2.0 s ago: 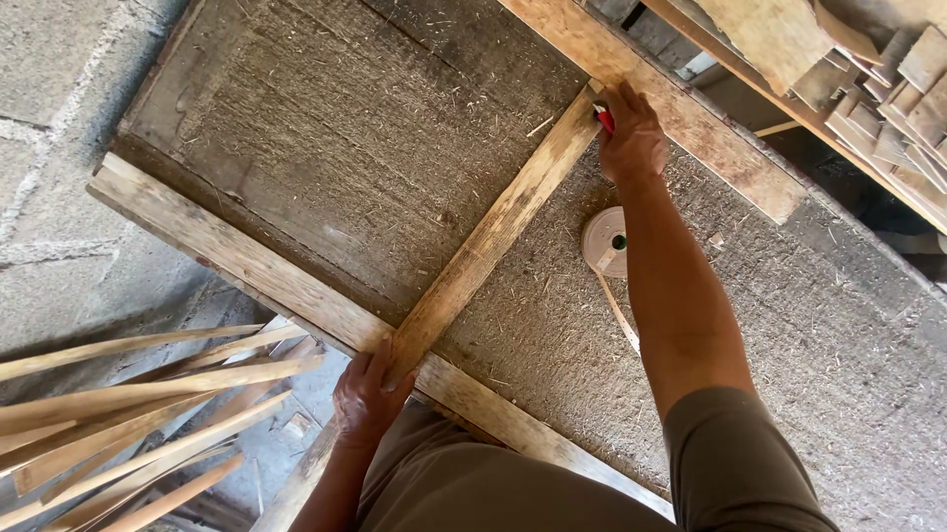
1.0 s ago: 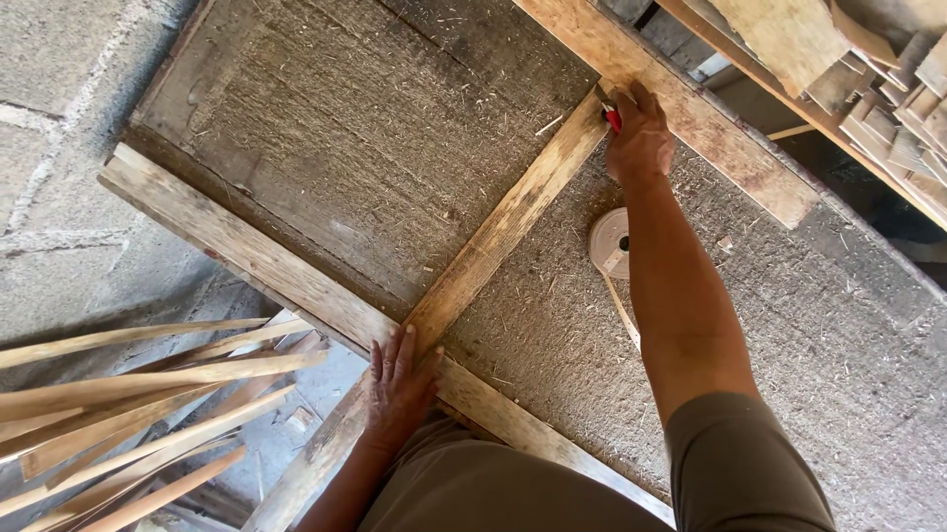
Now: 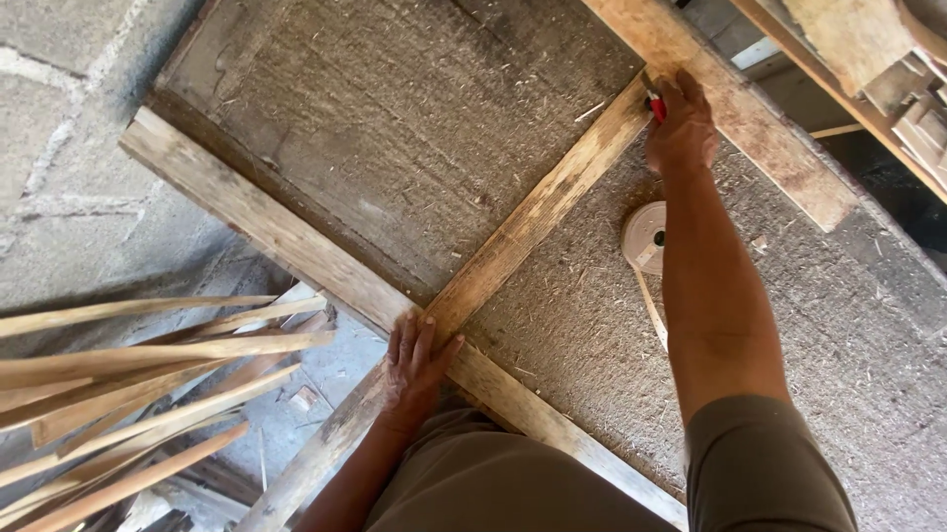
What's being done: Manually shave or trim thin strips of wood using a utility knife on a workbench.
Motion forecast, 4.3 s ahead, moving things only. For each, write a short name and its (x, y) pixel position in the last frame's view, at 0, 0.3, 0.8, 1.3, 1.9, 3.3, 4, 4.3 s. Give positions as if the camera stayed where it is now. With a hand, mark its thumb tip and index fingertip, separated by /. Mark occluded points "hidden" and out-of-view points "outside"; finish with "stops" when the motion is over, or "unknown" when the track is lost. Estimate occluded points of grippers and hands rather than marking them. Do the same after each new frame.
red utility knife: (656, 105) (664, 94) (661, 81) (663, 75) (674, 82) (461, 348) (458, 348) (452, 346)
golden-brown wood strip: (542, 210) (551, 195) (544, 190) (543, 190) (537, 199) (541, 238) stops
right hand: (657, 122)/(660, 81) (662, 109)/(667, 71) (660, 96)/(664, 57) (663, 93)/(670, 56) (662, 99)/(666, 67) (472, 358)/(460, 336) stops

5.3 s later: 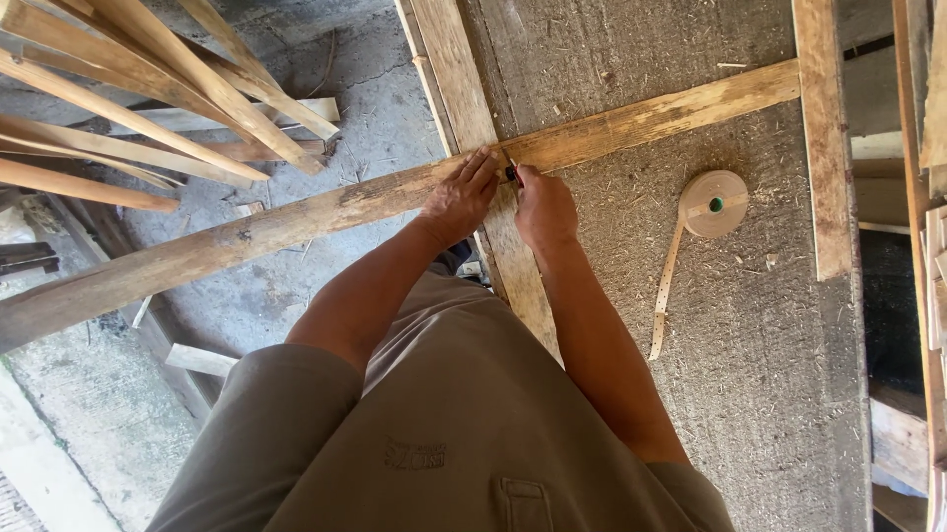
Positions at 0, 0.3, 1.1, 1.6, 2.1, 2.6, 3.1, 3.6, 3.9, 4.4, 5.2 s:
red utility knife: (515, 174) (517, 179) (518, 193) (519, 198) (523, 206) (509, 167) (509, 166) (508, 164) (506, 160) (509, 180) (514, 187)
golden-brown wood strip: (651, 120) (654, 120) (650, 116) (650, 112) (647, 111) (646, 108) (645, 111) (646, 113) (644, 110) (641, 112) (646, 99)
right hand: (523, 192)/(521, 167) (525, 196)/(524, 172) (528, 210)/(527, 183) (526, 215)/(528, 187) (530, 223)/(530, 197) (517, 181)/(518, 155) (516, 181)/(517, 154) (517, 180)/(516, 152) (520, 179)/(515, 156) (525, 196)/(517, 174) (525, 210)/(525, 182)

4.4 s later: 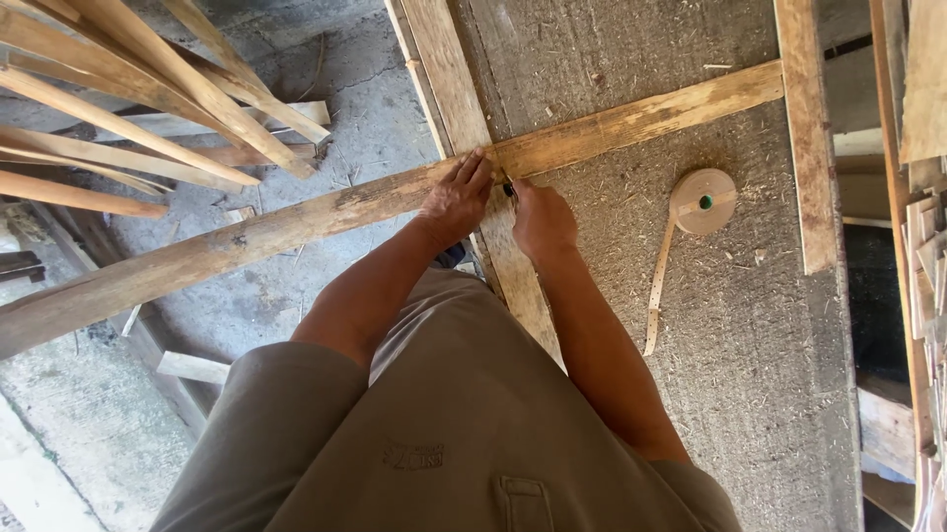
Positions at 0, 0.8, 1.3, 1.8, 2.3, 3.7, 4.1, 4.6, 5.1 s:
red utility knife: (511, 189) (516, 196) (518, 200) (526, 190) (508, 162) (518, 195) (565, 251) (606, 275) (632, 304)
golden-brown wood strip: (639, 121) (644, 109) (645, 110) (643, 108) (640, 103) (641, 102) (643, 96) (659, 87) (667, 85)
left hand: (487, 191)/(489, 169) (482, 197)/(496, 173) (485, 193)/(495, 172) (482, 192)/(495, 171) (485, 188)/(493, 171) (483, 182)/(493, 164) (483, 169)/(493, 166) (486, 165)/(489, 128) (492, 168)/(494, 125)
right hand: (527, 205)/(518, 183) (527, 219)/(526, 191) (524, 221)/(525, 192) (524, 199)/(526, 176) (513, 175)/(512, 148) (524, 213)/(522, 187) (559, 261)/(566, 248) (586, 267)/(597, 259) (549, 177)/(561, 164)

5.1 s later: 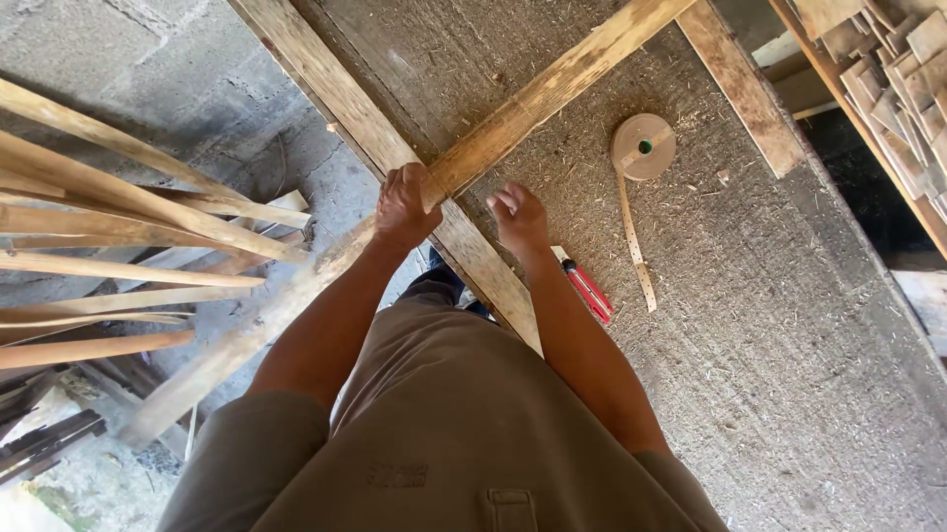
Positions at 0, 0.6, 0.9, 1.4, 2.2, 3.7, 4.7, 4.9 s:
golden-brown wood strip: (559, 84) (594, 90) (615, 106) (624, 119) (647, 121) (526, 49) (518, 15) (512, 17)
weathered wood strip offcut: hidden hidden hidden hidden (436, 282) (156, 239) outside outside
left hand: (437, 207)/(422, 171) (487, 218)/(470, 180) (486, 203)/(481, 188) (487, 217)/(489, 214) (482, 227)/(478, 235) (83, 207)/(62, 227) (27, 136)/(23, 143) (14, 141)/(10, 149)
right hand: (493, 198)/(502, 182) (510, 178)/(506, 177) (526, 187)/(522, 188) (532, 202)/(527, 203) (524, 214)/(522, 213) (446, 160)/(450, 159) (427, 131)/(430, 136) (421, 126)/(422, 132)

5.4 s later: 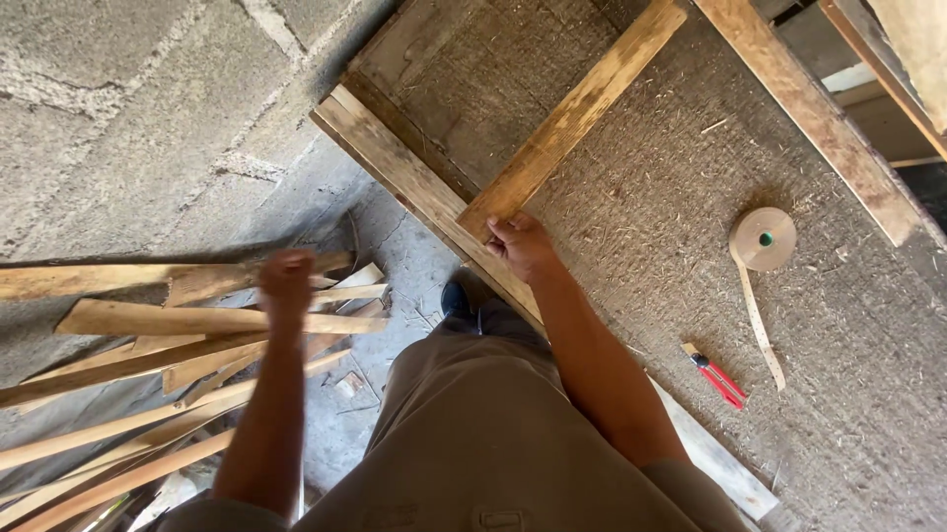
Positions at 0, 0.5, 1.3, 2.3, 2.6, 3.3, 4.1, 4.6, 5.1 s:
golden-brown wood strip: (574, 118) (565, 81) outside outside outside outside outside outside outside
long pale wood strip: (511, 281) (511, 281) (511, 281) (511, 281) (539, 260) (515, 245) (501, 237) stops
left hand: (309, 256)/(307, 255) (461, 202)/(457, 199) (399, 98)/(396, 99) (389, 90)/(388, 90) (396, 82)/(379, 70) (386, 108)/(348, 102) (376, 95)/(343, 97) (430, 68)/(414, 41) (430, 76)/(408, 42)
right hand: (493, 217)/(493, 223) (483, 194)/(480, 197) (492, 45)/(514, 21) (479, 20)/(496, 2) (472, 25)/(490, 5) (441, 106)/(451, 109) (440, 120)/(449, 120) (445, 116)/(448, 110) (455, 121)/(458, 112)

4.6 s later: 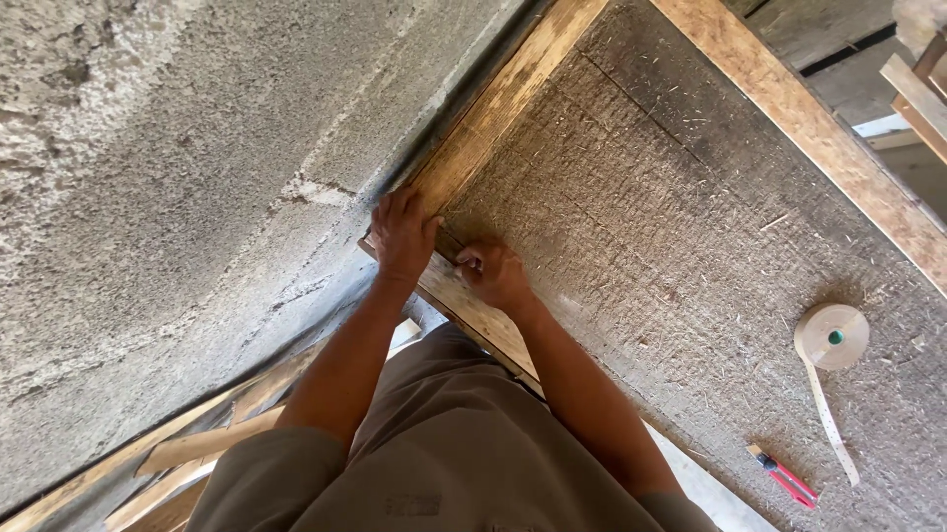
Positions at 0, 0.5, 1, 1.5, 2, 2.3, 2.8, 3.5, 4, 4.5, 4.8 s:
golden-brown wood strip: (506, 99) (505, 108) (513, 115) (513, 113) (515, 112) (523, 108) (509, 112) (544, 128) (704, 248) (874, 357) (912, 456)
long pale wood strip: (518, 347) (520, 350) (604, 413) (630, 434) (628, 432) (628, 427) (612, 424) stops
left hand: (441, 220)/(423, 196) (441, 222)/(415, 193) (445, 225)/(420, 190) (442, 229)/(413, 184) (437, 227)/(411, 187) (448, 222)/(422, 172) (438, 211)/(419, 180) (419, 220)/(417, 215) (537, 309)/(550, 300) (660, 382)/(672, 367) (739, 428)/(748, 409)
right hand: (460, 269)/(462, 259) (471, 275)/(473, 263) (547, 339)/(548, 322) (590, 365)/(596, 350) (585, 362)/(591, 347) (577, 360)/(583, 345) (553, 379)/(562, 352) (549, 382)/(557, 354) (606, 369)/(616, 344) (760, 435)/(759, 409) (831, 469)/(832, 457)

